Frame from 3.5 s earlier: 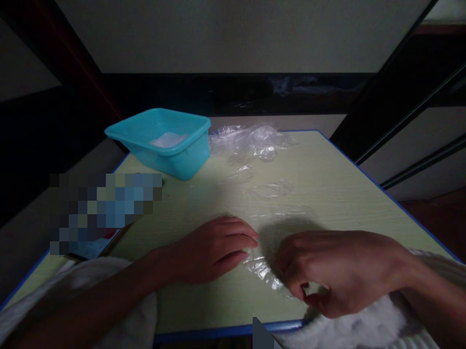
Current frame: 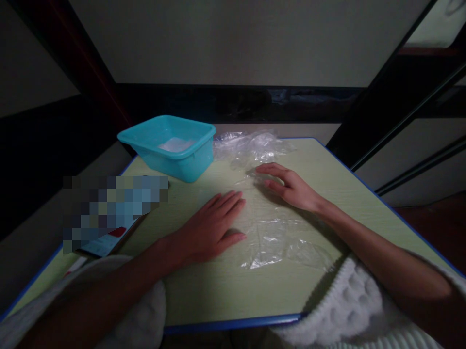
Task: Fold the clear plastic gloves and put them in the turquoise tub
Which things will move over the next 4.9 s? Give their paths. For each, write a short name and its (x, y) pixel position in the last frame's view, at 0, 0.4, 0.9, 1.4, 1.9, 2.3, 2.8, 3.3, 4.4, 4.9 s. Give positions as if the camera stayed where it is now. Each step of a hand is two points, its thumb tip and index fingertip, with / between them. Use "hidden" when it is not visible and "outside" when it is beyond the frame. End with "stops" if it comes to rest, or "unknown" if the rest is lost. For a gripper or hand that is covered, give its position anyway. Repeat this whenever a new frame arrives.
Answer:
clear plastic glove: (265, 225) (265, 225) (263, 228) (263, 229) (260, 228) (259, 228) (261, 230) (261, 230) (261, 235) (263, 236)
left hand: (243, 234)/(245, 203) (242, 228)/(244, 205) (225, 205)/(230, 205) (232, 212)/(238, 198) (237, 224)/(238, 196) (236, 223)/(238, 197) (239, 234)/(251, 206) (236, 235)/(253, 221) (247, 262)/(260, 243) (258, 297)/(276, 258)
right hand: (263, 182)/(251, 174) (259, 186)/(250, 178) (269, 195)/(271, 204) (258, 207)/(246, 201) (249, 243)/(239, 197) (257, 246)/(241, 203) (274, 221)/(256, 196) (275, 210)/(269, 215) (268, 198)/(247, 182) (261, 206)/(239, 190)

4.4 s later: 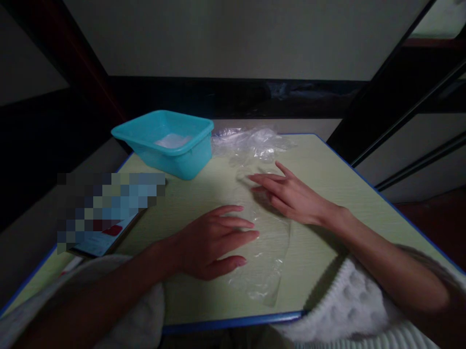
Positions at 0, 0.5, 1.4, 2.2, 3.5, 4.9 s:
left hand: (247, 261)/(260, 241) (259, 296)/(276, 255) (221, 208)/(236, 207) (225, 216)/(241, 212) (224, 215)/(237, 217) (225, 217)/(237, 217)
right hand: (268, 195)/(246, 179) (261, 203)/(238, 187) (270, 212)/(245, 203) (284, 203)/(258, 194) (286, 210)/(283, 204) (339, 296)/(325, 284)

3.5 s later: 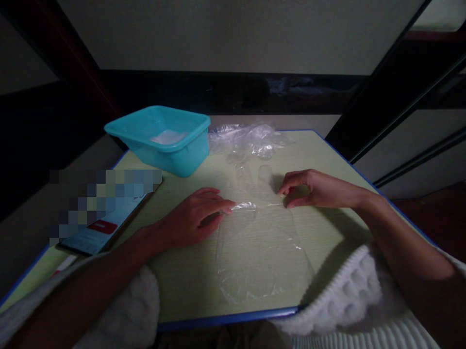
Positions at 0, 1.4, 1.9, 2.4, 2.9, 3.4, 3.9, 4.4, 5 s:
clear plastic glove: (258, 235) (258, 236) (258, 234) (257, 235) (256, 226) (255, 220) (253, 210) (254, 220) (255, 220)
left hand: (221, 212)/(234, 214) (221, 214)/(234, 214) (222, 215)/(234, 214) (221, 217)/(235, 215) (220, 222)/(237, 220) (218, 225)/(236, 218) (205, 233)/(234, 213) (224, 244)/(239, 195) (227, 229)/(238, 198)
right hand: (284, 207)/(281, 201) (335, 291)/(321, 280) (328, 286)/(325, 293) (328, 289)/(328, 301) (326, 259)/(331, 272) (317, 238)/(322, 244) (298, 209)/(302, 206) (285, 192)/(292, 191) (279, 214)/(281, 216)

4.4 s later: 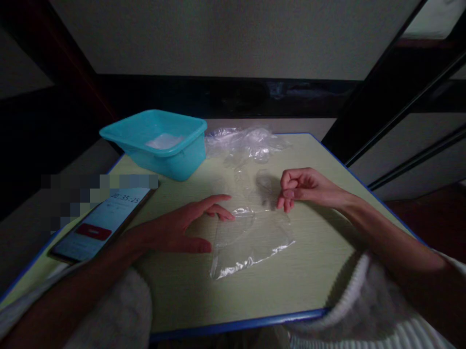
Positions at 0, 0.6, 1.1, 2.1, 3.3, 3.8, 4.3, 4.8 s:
clear plastic glove: (249, 225) (251, 225) (251, 226) (250, 196) (249, 186) (250, 192) (249, 193) (250, 198)
left hand: (218, 251)/(235, 199) (222, 235)/(234, 203) (220, 230)/(235, 204) (206, 200)/(232, 192) (229, 201)/(214, 170) (228, 198)/(214, 170) (226, 201)/(210, 169) (228, 213)/(211, 169)
right hand: (280, 197)/(287, 196) (275, 218)/(277, 221) (283, 220)/(285, 223) (272, 176)/(281, 173) (279, 172)/(286, 165) (284, 210)/(281, 185) (275, 202)/(276, 188) (276, 208)/(274, 194)

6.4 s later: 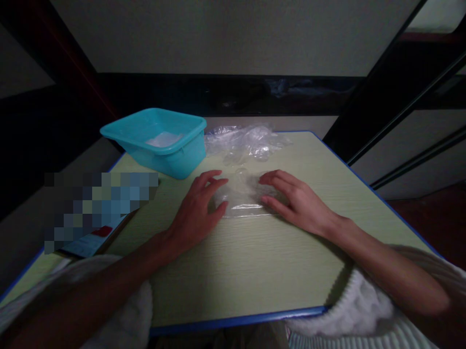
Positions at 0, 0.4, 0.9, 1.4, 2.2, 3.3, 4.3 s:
clear plastic glove: (245, 196) (244, 195) (245, 195) (246, 195) (246, 187) (244, 213) (241, 215)
left hand: (224, 200)/(231, 183) (243, 230)/(242, 198) (242, 232)/(243, 200) (235, 224)/(242, 201) (231, 212)/(237, 203) (217, 189)/(217, 198) (218, 200)/(216, 179)
right hand: (262, 197)/(256, 187) (251, 239)/(245, 193) (254, 238)/(245, 192) (262, 224)/(250, 200) (273, 198)/(268, 201) (271, 186)/(272, 191) (268, 193)/(269, 184)

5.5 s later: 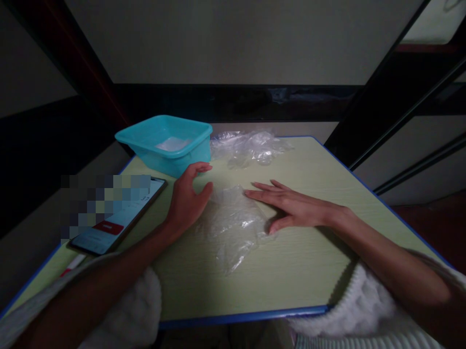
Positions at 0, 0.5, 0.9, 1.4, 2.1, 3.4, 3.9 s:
clear plastic glove: (236, 223) (235, 222) (247, 214) (250, 213) (247, 213) (253, 211) (252, 212)
left hand: (210, 182)/(210, 169) (203, 179)/(203, 167) (210, 187)/(215, 178) (250, 237)/(254, 206) (244, 223)/(241, 192) (246, 230)/(254, 237) (248, 230)/(255, 241)
right hand: (266, 235)/(244, 194) (269, 239)/(246, 190) (270, 224)/(258, 185) (254, 222)/(248, 191) (254, 231)/(247, 190) (289, 238)/(298, 246) (284, 238)/(294, 246)

